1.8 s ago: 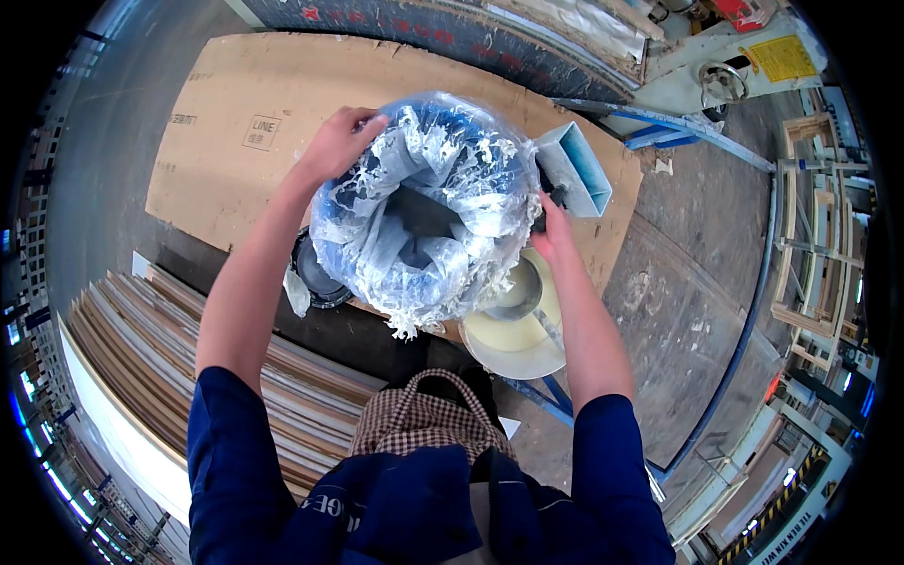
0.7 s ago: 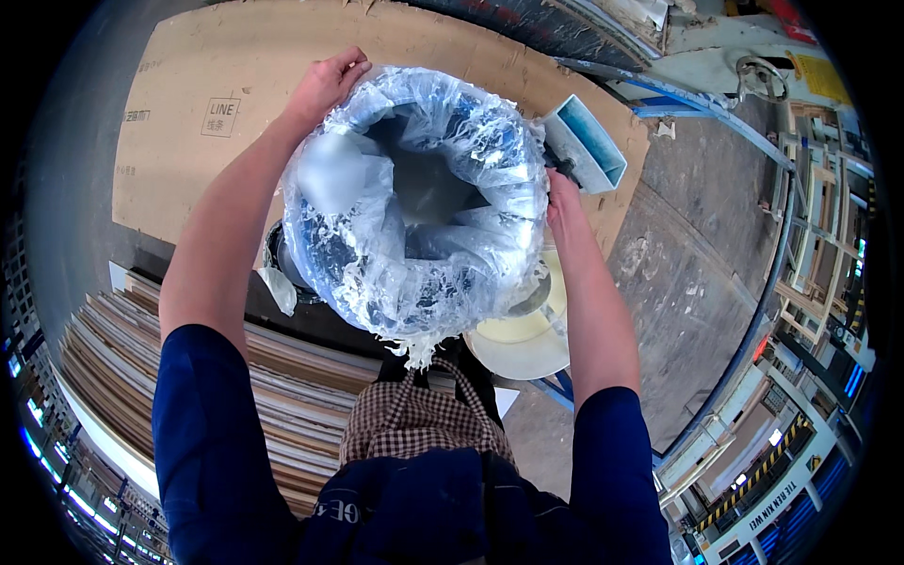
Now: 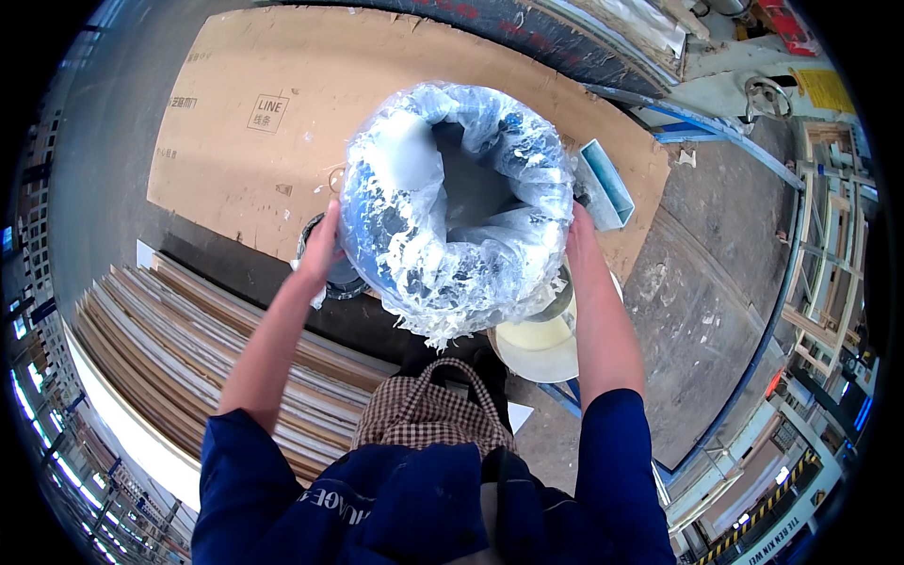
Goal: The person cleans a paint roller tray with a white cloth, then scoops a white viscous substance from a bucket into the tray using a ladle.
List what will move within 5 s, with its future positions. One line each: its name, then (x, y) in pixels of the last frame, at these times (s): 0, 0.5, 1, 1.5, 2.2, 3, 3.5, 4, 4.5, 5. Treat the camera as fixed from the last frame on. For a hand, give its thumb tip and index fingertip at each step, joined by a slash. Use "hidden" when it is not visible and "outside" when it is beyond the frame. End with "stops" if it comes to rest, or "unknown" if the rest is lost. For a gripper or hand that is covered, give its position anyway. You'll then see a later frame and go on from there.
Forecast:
light blue roller tray with black handle: (603, 188) (608, 173) (605, 170) (607, 168) (664, 201) (756, 392) (781, 455) (757, 460) (710, 447) (704, 442)
long-handled metal ladle: (564, 314) (564, 314) (564, 314) (564, 314) (564, 314) (564, 314) (585, 316) (533, 349) (515, 359) (517, 349)
left hand: (331, 196)/(348, 206) (335, 240)/(352, 246) (336, 235)/(348, 240) (345, 231)/(360, 236) (342, 286)/(347, 287) (637, 423)/(620, 424) (658, 403)/(657, 408) (588, 521)/(606, 514) outside outside/(545, 562)
right hand: (559, 194)/(555, 194) (565, 192)/(565, 191) (560, 190)/(562, 189) (566, 192)/(564, 187) (626, 233)/(630, 236) (708, 428)/(707, 424) (736, 483)/(738, 476) (715, 483)/(715, 476) (672, 468)/(669, 465) (658, 467)/(657, 463)

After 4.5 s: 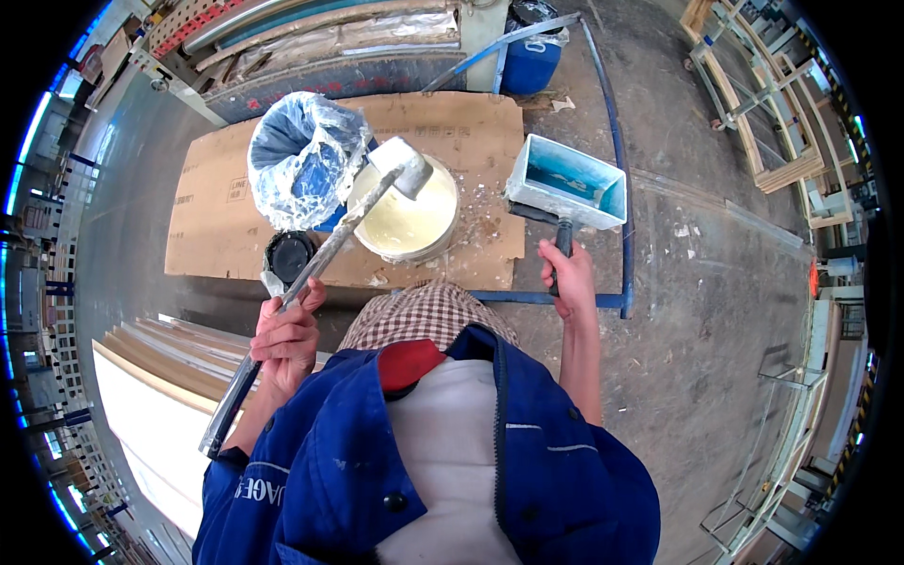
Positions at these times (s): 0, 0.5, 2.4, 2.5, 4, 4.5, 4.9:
light blue roller tray with black handle: (566, 188) (553, 189) (518, 185) (519, 186) (494, 196) (454, 160) (452, 169)
long-handled metal ladle: (349, 225) (358, 225) (244, 191) (247, 187) (300, 163) (275, 157) (287, 168)
left hand: (276, 298)/(310, 280) (280, 305)/(308, 295) (191, 225)/(183, 227) (193, 217)/(183, 220) (256, 143)/(259, 141) (223, 125)/(229, 122) (241, 138)/(232, 137)
right hand: (544, 241)/(546, 246) (523, 249)/(531, 254) (485, 238)/(491, 243) (483, 240)/(490, 244) (460, 250)/(469, 255) (430, 217)/(439, 223) (423, 222)/(432, 227)

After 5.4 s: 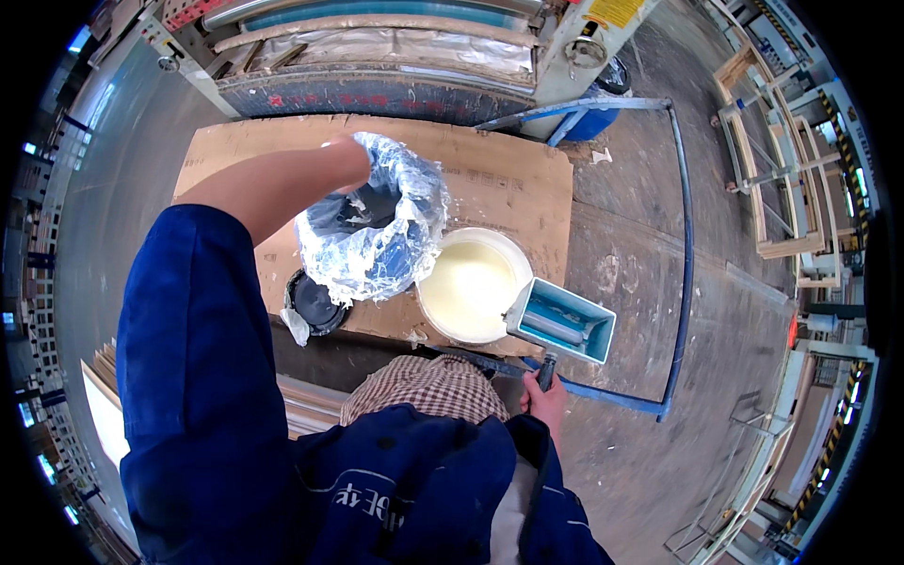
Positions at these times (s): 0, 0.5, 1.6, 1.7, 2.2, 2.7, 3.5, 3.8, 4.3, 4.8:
light blue roller tray with black handle: (559, 323) (565, 330) (561, 290) (555, 289) (546, 290) (544, 288) (481, 226) (448, 212) (430, 214) (441, 213)
long-handled metal ladle: (355, 205) (299, 227) (340, 348) (338, 353) (335, 343) (340, 327) (324, 346) (320, 341) (341, 310) (359, 296)
left hand: (332, 187)/(336, 180) (273, 227)/(250, 227) (290, 479)/(286, 481) (303, 490)/(297, 489) (332, 426)/(329, 432) (341, 396)/(335, 399) (350, 495)/(349, 484) (353, 520)/(349, 503) (348, 521)/(331, 495) (332, 510)/(318, 489)
right hand: (526, 373)/(532, 378) (525, 373)/(529, 378) (539, 345)/(545, 345) (536, 344)/(542, 344) (529, 348)/(536, 346) (525, 349)/(531, 349) (481, 291)/(490, 292) (454, 269)/(463, 271) (438, 263)/(449, 267) (443, 264)/(454, 267)

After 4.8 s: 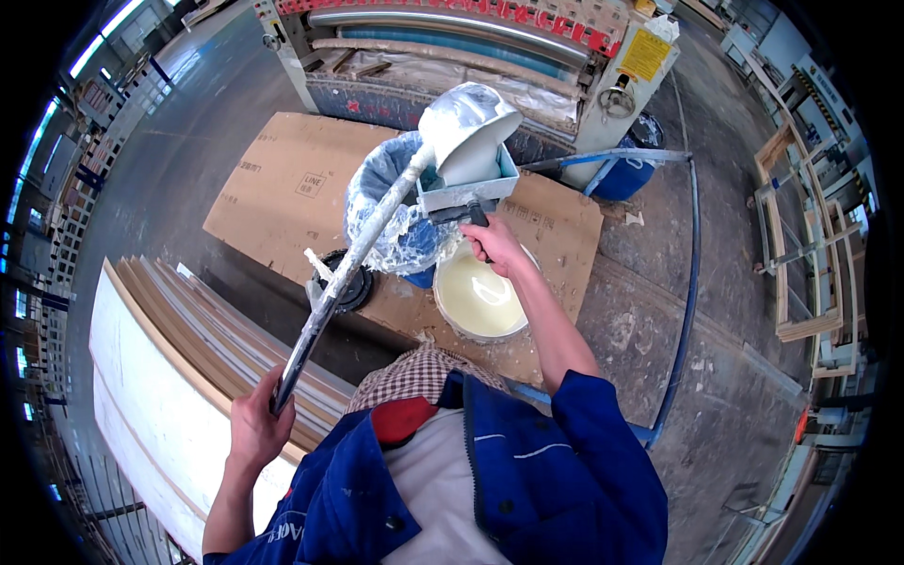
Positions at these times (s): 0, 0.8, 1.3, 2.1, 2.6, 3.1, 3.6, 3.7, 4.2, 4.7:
light blue roller tray with black handle: (468, 185) (487, 178) (499, 179) (528, 165) (548, 197) (577, 238) (578, 233) (571, 226) (512, 197) (467, 150)
long-handled metal ladle: (388, 205) (401, 192) (395, 192) (332, 213) (357, 195) (393, 204) (354, 181) (346, 175) (321, 188) (338, 163)
left hand: (287, 400)/(285, 370) (271, 399)/(269, 368) (259, 390)/(258, 356) (233, 348)/(238, 311) (310, 197)/(322, 197) (365, 205)/(365, 203) (296, 173)/(300, 177) (273, 175)/(283, 175) (230, 320)/(230, 289) (240, 390)/(230, 337)
right hand: (461, 227)/(470, 233) (476, 218)/(485, 226) (484, 217)/(491, 225) (511, 215)/(518, 224) (524, 258)/(530, 265) (551, 295)/(556, 301) (550, 290)/(555, 296) (543, 284)/(548, 290) (499, 251)/(506, 256) (461, 199)/(467, 205)

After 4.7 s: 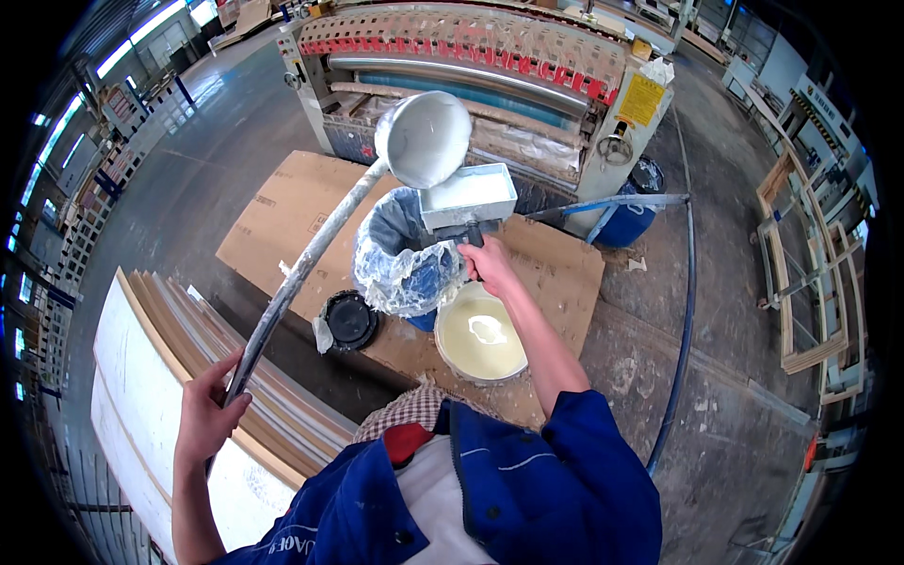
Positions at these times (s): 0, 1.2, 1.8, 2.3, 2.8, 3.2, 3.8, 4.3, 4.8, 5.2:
light blue roller tray with black handle: (468, 199) (470, 189) (485, 194) (496, 195) (520, 211) (560, 222) (626, 266) (661, 329) (707, 405) (742, 462)
long-handled metal ladle: (347, 208) (361, 200) (365, 161) (391, 175) (398, 225) (387, 226) (437, 346) (443, 362) (495, 353) (494, 352)
left hand: (244, 403)/(240, 354) (231, 402)/(230, 366) (226, 396)/(221, 364) (242, 396)/(240, 364) (246, 396)/(255, 361) (239, 397)/(246, 363) (360, 430)/(365, 414) (391, 413)/(391, 392) (520, 381)/(524, 368) (703, 494)/(694, 495)
right hand: (460, 246)/(466, 251) (457, 234)/(466, 242) (470, 238)/(477, 245) (480, 238)/(486, 246) (501, 241)/(505, 248) (540, 258)/(544, 265) (603, 312)/(606, 317) (624, 388)/(628, 388) (664, 447)/(657, 454) (715, 492)/(696, 494)

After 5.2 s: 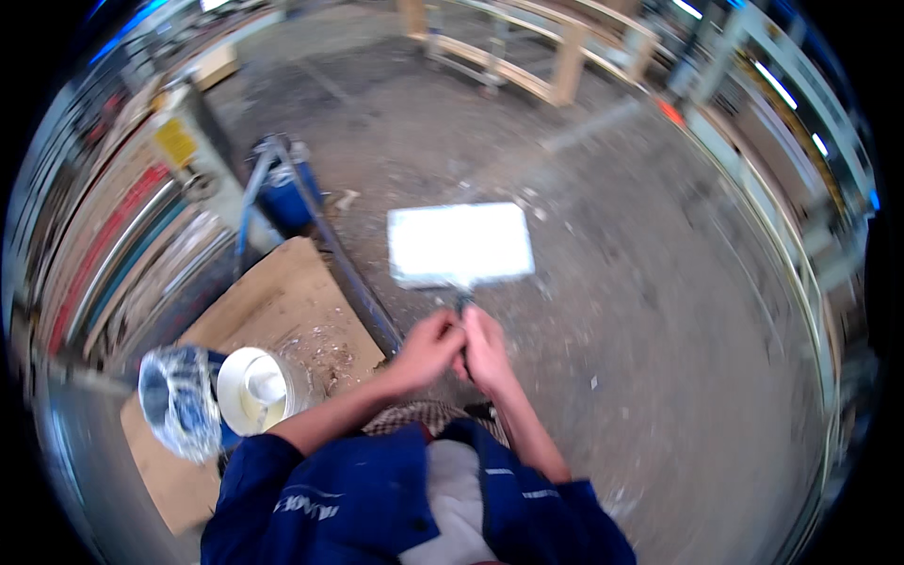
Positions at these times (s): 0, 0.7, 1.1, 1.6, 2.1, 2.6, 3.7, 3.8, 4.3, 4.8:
light blue roller tray with black handle: (460, 249) (519, 196) (466, 161) (368, 130) (289, 101) (234, 86) (200, 77) (201, 77) (199, 95) (190, 126)
left hand: (463, 323)/(465, 329) (534, 250)/(534, 251) (487, 197)/(484, 201) (400, 151)/(398, 160) (323, 103)/(322, 112) (265, 85)/(264, 92) (225, 75)/(222, 83) (226, 75)/(223, 83) (229, 89)/(226, 97) (224, 113)/(223, 123)
right hand: (467, 308)/(454, 331) (543, 251)/(536, 263) (606, 329)/(603, 340) (568, 256)/(572, 253) (489, 202)/(491, 203) (452, 152)/(452, 154) (374, 141)/(378, 143) (375, 138)/(379, 140) (258, 109)/(257, 114) (182, 104)/(182, 109)

